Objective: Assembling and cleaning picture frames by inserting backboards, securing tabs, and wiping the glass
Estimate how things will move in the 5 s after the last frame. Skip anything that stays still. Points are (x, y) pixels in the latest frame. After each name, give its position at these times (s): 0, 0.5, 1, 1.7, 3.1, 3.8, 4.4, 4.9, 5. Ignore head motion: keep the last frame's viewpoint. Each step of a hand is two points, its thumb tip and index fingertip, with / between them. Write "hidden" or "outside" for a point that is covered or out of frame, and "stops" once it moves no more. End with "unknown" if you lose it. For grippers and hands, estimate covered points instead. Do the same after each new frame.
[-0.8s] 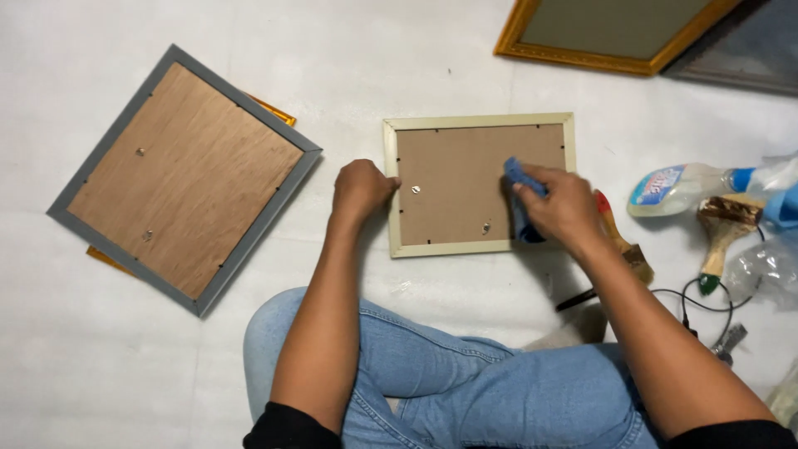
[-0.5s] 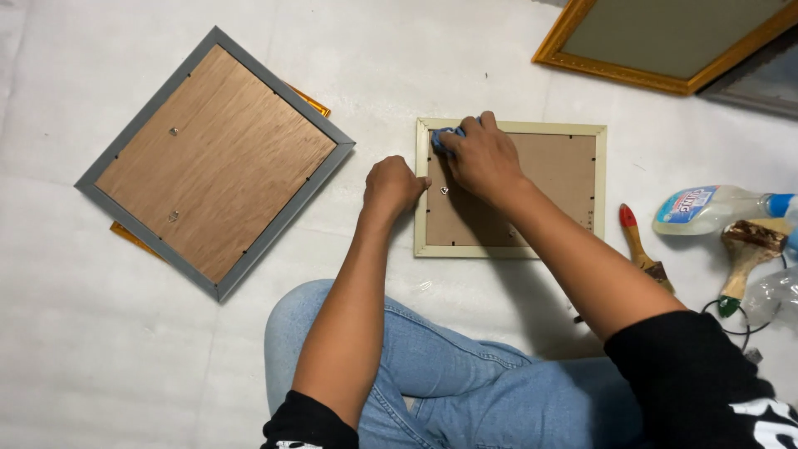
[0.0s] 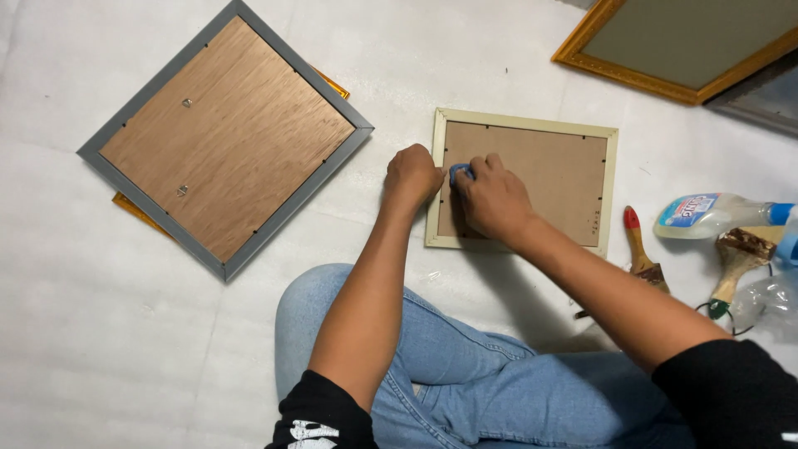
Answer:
small blue wiping cloth: (460, 176) (477, 220) (503, 214) (555, 236) (507, 226) (532, 186) (512, 164) (470, 152) (482, 168)
right hand: (466, 193)/(463, 180) (486, 236)/(473, 227) (501, 231)/(494, 219) (556, 258)/(546, 235) (509, 212)/(506, 194) (512, 201)/(529, 172) (504, 167)/(518, 152) (469, 174)/(473, 155) (480, 173)/(485, 161)

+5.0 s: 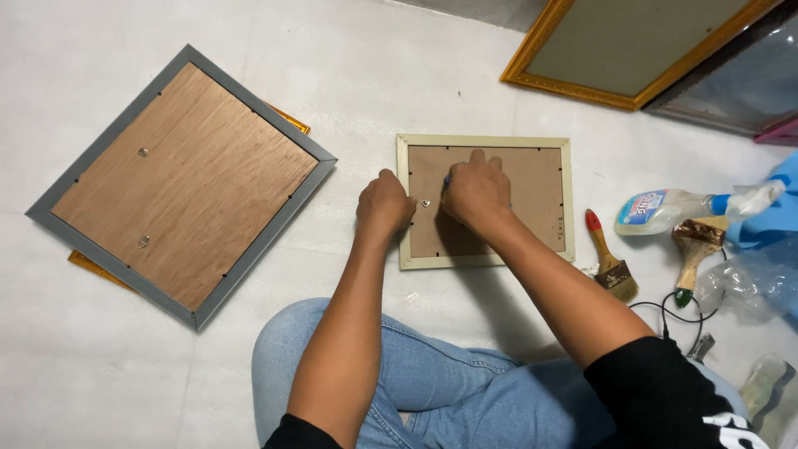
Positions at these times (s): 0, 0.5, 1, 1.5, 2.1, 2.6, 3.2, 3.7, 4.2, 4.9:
lime green picture frame with cream and brown back: (485, 201) (485, 201) (485, 201) (485, 201) (485, 201) (503, 208) (496, 207) (510, 188) (568, 195) (500, 200)
small blue wiping cloth: (449, 183) (430, 162) (490, 168) (548, 172) (584, 237) (608, 273) (643, 274) stops
left hand: (407, 201)/(389, 188) (407, 205)/(386, 191) (407, 205)/(386, 191) (405, 204)/(384, 190) (410, 203)/(385, 191) (417, 192)/(395, 193) (410, 188)/(380, 193) (392, 151)/(375, 173) (413, 165)/(417, 151) (389, 207)/(375, 199)
right hand: (447, 189)/(451, 176) (429, 180)/(426, 160) (478, 190)/(480, 166) (530, 190)/(535, 168) (566, 224)/(563, 203) (571, 223)/(587, 207) (551, 207)/(558, 209) (585, 198)/(571, 191) (684, 202)/(647, 193) (558, 222)/(543, 205)

